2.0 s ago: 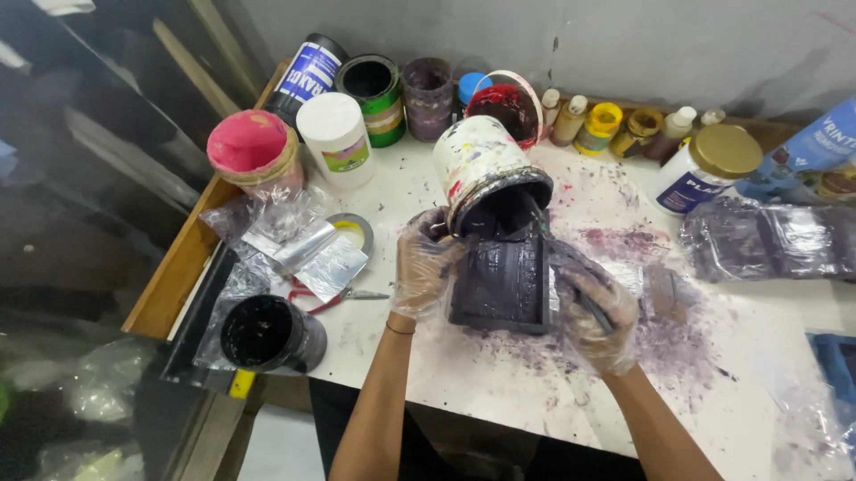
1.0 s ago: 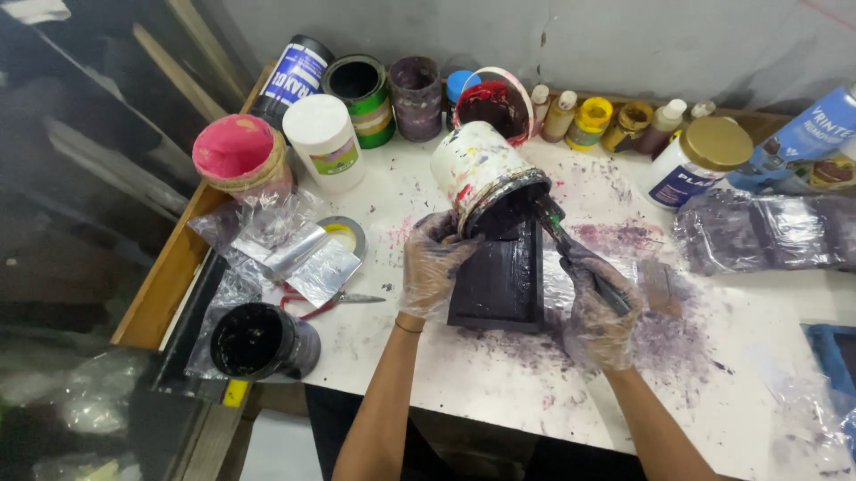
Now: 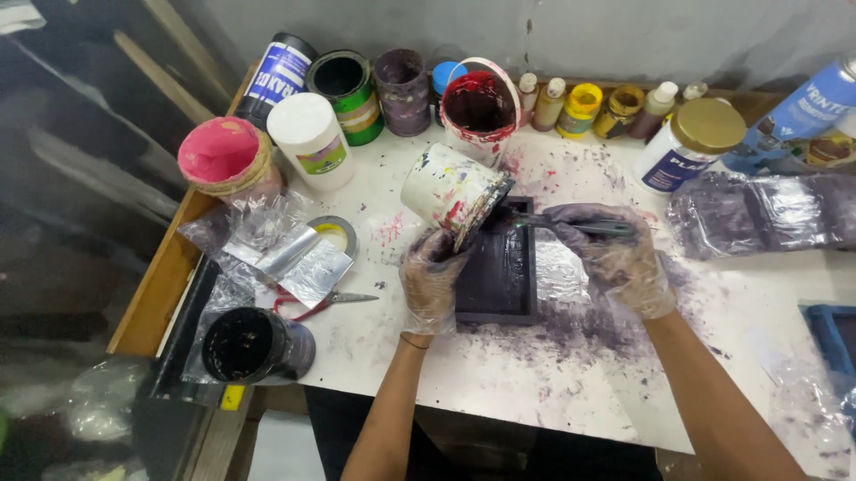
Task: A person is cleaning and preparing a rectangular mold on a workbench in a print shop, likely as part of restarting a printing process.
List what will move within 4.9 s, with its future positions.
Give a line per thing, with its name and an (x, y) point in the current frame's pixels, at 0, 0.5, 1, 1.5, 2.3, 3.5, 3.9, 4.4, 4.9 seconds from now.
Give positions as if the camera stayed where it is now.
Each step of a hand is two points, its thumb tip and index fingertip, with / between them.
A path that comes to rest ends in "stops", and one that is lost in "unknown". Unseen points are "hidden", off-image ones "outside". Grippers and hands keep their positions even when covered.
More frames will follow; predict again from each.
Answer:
white paint-stained ink bucket: (456, 194) (457, 195) (462, 195) (463, 194) (448, 195) (387, 157) stops
long dark spatula: (562, 224) (553, 236) (570, 239) (591, 250) (610, 246) (411, 92) stops
small square purple squeegee: hidden hidden hidden hidden hidden (490, 217) (491, 216) (498, 209) (490, 253)
left hand: (480, 242)/(457, 232) (482, 244)/(459, 233) (491, 245)/(468, 231) (498, 242)/(473, 230) (482, 227)/(460, 226) (375, 166)/(374, 179) (395, 189)/(383, 183) (503, 323)/(453, 253) (486, 339)/(455, 260)
right hand: (543, 230)/(550, 216) (543, 250)/(550, 237) (559, 253)/(569, 237) (578, 250)/(591, 236) (598, 237)/(602, 235) (500, 212)/(480, 190) (494, 218)/(487, 197) (494, 213)/(486, 205) (510, 262)/(496, 258)

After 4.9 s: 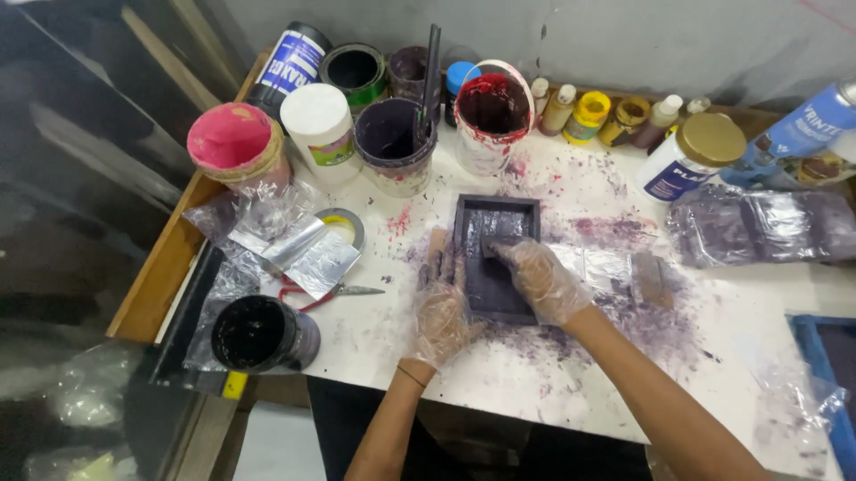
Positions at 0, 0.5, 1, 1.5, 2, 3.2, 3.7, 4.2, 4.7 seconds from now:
dark purple rectangular screen frame: (496, 259) (496, 259) (496, 259) (496, 259) (496, 258) (434, 254) (455, 259) (481, 261) (559, 277)
small square purple squeegee: (494, 250) (497, 295) (499, 211) (499, 205) (499, 205) (435, 188) (454, 193) (481, 195) (569, 220)
left hand: (489, 333)/(461, 255) (490, 337)/(459, 254) (486, 337)/(462, 253) (490, 331)/(465, 252) (474, 262)/(453, 234) (401, 265)/(385, 273) (414, 266)/(403, 255) (450, 272)/(432, 239) (528, 282)/(513, 282)
right hand: (512, 259)/(499, 255) (501, 295)/(491, 285) (499, 198)/(494, 193) (538, 232)/(534, 219) (581, 295)/(576, 265) (583, 298)/(579, 264) (598, 322)/(597, 289) (603, 315)/(603, 277) (613, 312)/(611, 274)

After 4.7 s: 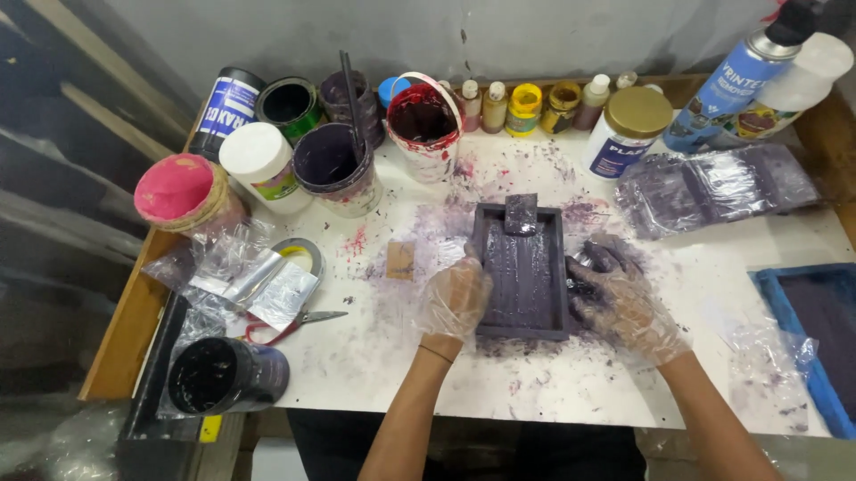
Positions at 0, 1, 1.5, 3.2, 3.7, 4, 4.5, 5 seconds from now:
clear plastic sheet with printed stripes: (448, 254) (459, 265) (456, 265) (579, 264) (582, 263) (454, 258) stops
left hand: (487, 281)/(474, 283) (451, 253)/(446, 236) (440, 245)/(436, 246) (410, 252)/(419, 242) (428, 250)/(421, 224) (460, 258)/(437, 234) (521, 334)/(483, 284) (520, 334)/(484, 284)
right hand: (573, 299)/(566, 261) (576, 263)/(578, 241) (595, 270)/(584, 242) (600, 264)/(595, 238) (628, 261)/(610, 243) (638, 248)/(624, 241) (521, 224)/(509, 189) (523, 228)/(504, 221)

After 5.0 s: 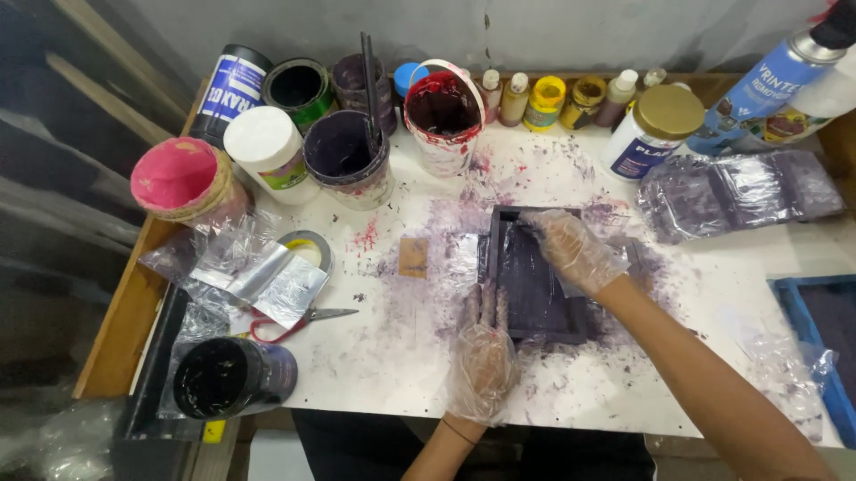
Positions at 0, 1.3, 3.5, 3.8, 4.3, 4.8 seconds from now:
dark purple rectangular screen frame: (538, 274) (538, 274) (590, 279) stops
small square purple squeegee: (531, 224) (531, 221) (587, 220) (578, 219) (578, 219) (570, 218)
left hand: (536, 340)/(501, 288) (529, 323)/(501, 286) (450, 278)/(450, 252) (456, 276)/(460, 260) (449, 269)/(454, 252) (585, 347)/(580, 320)
right hand: (540, 229)/(520, 221) (530, 213)/(534, 191) (621, 269)/(635, 244) (620, 263)/(633, 238) (620, 267)/(632, 247) (589, 230)/(569, 194)

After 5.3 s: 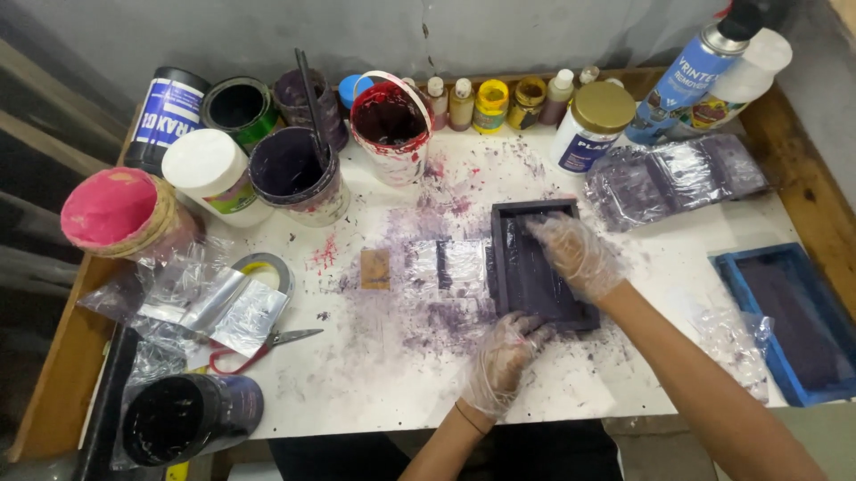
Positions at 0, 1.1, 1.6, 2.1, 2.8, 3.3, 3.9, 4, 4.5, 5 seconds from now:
dark purple rectangular screen frame: (543, 265) (543, 265) (542, 261) (620, 252) (510, 190) (497, 180) stops
small square purple squeegee: (534, 226) (536, 208) (534, 204) (592, 189) (464, 185) (451, 183) stops
clear plastic sheet with printed stripes: (468, 266) (468, 266) (468, 266) (468, 266) (468, 266) (482, 257) (489, 266) (490, 267) (492, 266) (495, 257)
left hand: (550, 325)/(544, 316) (500, 307)/(511, 294) (419, 287)/(416, 263) (415, 283)/(415, 268) (399, 258)/(398, 241) (409, 248)/(404, 241) (418, 253)/(414, 234) (419, 250)/(412, 229) (414, 257)/(420, 242) (411, 251)/(400, 228)
right hand: (559, 238)/(526, 219) (532, 199)/(530, 178) (565, 242)/(574, 222) (629, 226)/(636, 207) (501, 145)/(494, 133) (500, 174)/(495, 160) (537, 263)/(544, 227) (536, 265)/(543, 229) (557, 252)/(554, 235) (556, 250)/(562, 233)

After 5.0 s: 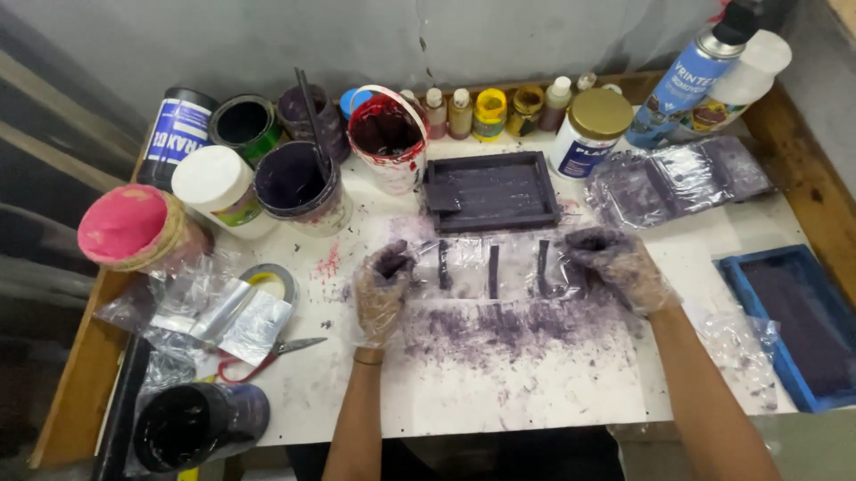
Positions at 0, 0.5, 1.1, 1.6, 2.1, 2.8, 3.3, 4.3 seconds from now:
clear plastic sheet with printed stripes: (492, 269) (551, 264) (698, 183) (681, 181) stops
clear unprinted plastic sheet: (182, 283) (182, 283) (182, 283) (182, 283) (182, 283) (182, 283) (182, 283) (207, 295)
left hand: (412, 263)/(402, 240) (447, 258)/(429, 237) (610, 205)/(595, 190) (622, 202)/(609, 190) (670, 190)/(677, 171) (604, 255)/(584, 201) (386, 283)/(386, 251) (312, 330)/(312, 314)
right hand: (554, 261)/(561, 243) (649, 247)/(646, 236) (830, 137)/(811, 144) (811, 122)/(805, 132) (809, 101)/(830, 115) (638, 219)/(639, 187) (402, 327)/(391, 316) (209, 274)/(221, 274)

